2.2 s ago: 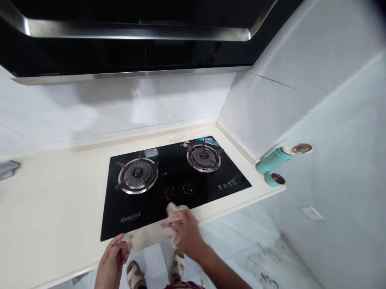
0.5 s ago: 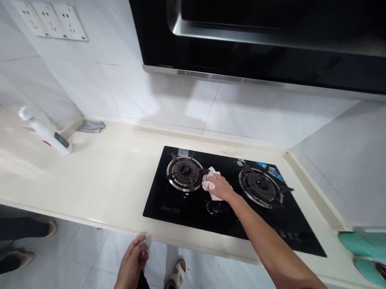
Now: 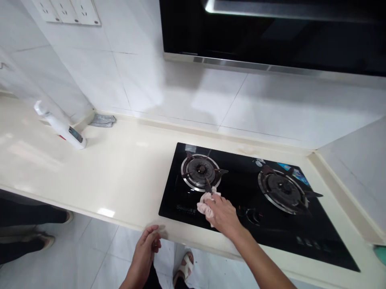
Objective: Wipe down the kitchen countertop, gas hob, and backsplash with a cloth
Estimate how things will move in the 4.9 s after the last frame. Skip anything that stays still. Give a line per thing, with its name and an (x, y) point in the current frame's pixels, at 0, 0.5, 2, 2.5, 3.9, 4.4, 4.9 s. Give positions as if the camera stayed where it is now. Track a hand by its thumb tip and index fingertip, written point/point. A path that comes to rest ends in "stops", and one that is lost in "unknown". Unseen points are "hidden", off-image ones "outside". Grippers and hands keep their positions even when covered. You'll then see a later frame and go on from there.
pale pink cloth: (208, 205) (164, 197) (351, 264) (316, 209) (152, 185) (160, 144) (94, 187)
left hand: (159, 233)/(157, 228) (134, 223)/(135, 219) (194, 226)/(183, 216) (186, 241)/(173, 229) (48, 261)/(55, 253) unknown
right hand: (208, 213)/(205, 205) (154, 205)/(156, 198) (356, 258)/(360, 261) (310, 208)/(315, 203) (145, 194)/(151, 183) (155, 148)/(162, 142) (93, 198)/(90, 184)

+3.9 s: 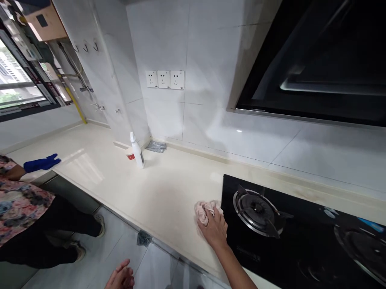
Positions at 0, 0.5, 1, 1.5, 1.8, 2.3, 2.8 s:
pale pink cloth: (206, 212) (207, 171) (153, 202) (200, 189) (175, 232) (139, 227) (159, 184)
right hand: (200, 220)/(205, 210) (203, 174)/(209, 168) (152, 213)/(150, 199) (196, 198)/(198, 190) (173, 248)/(175, 235) (137, 241)/(136, 230) (150, 193)/(154, 187)

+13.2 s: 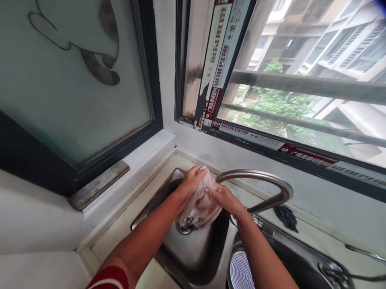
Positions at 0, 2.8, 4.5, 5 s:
pale pink cloth: (201, 201) (208, 204) (207, 201) (208, 195)
left hand: (209, 170)/(205, 172) (206, 181)/(209, 180) (209, 173)/(211, 174) (215, 168)/(217, 175)
right hand: (206, 188)/(208, 191) (210, 176)/(207, 183) (195, 179)/(195, 181) (215, 179)/(214, 174)

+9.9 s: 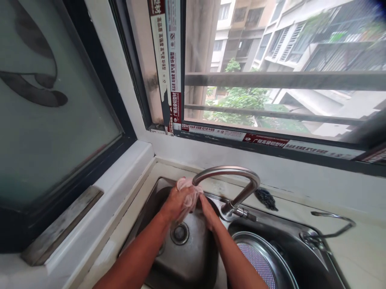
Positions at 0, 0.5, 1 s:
pale pink cloth: (188, 196) (181, 203) (192, 204)
left hand: (193, 187)/(191, 182) (178, 187)/(187, 193) (184, 190)/(195, 194)

